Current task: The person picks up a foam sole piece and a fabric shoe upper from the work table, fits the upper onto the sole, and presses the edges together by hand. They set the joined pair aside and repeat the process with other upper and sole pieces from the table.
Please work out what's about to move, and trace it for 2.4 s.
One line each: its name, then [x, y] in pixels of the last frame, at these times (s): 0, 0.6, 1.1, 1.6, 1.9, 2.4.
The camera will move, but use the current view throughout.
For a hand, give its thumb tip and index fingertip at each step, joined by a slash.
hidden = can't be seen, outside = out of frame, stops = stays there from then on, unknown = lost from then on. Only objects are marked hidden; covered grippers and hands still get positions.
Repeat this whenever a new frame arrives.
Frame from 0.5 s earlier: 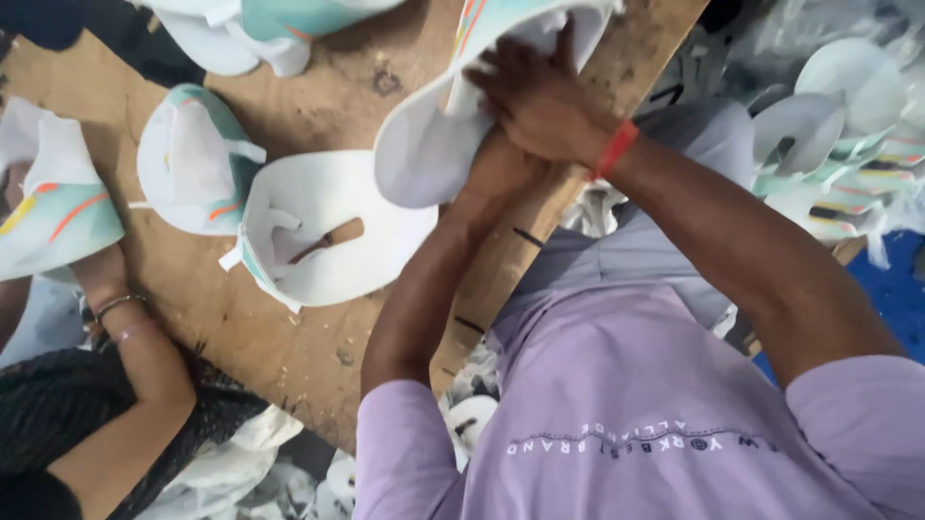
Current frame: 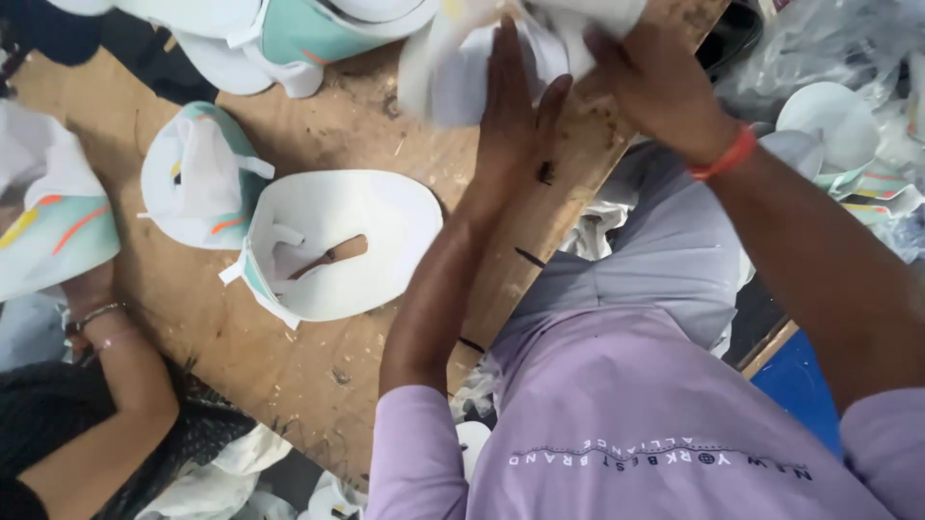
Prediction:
white and mint shoe upper with orange stripes: [513, 43] [623, 48] [629, 61] [649, 50] [645, 64] [648, 76]
left hand: [568, 93]/[536, 41] [575, 106]/[557, 44] [535, 96]/[541, 66] [556, 102]/[557, 75] [559, 122]/[571, 94] [571, 155]/[580, 104]
right hand: [589, 92]/[587, 91] [577, 68]/[568, 41] [591, 82]/[581, 59] [587, 56]/[588, 36] [603, 62]/[587, 46] [616, 123]/[604, 84]

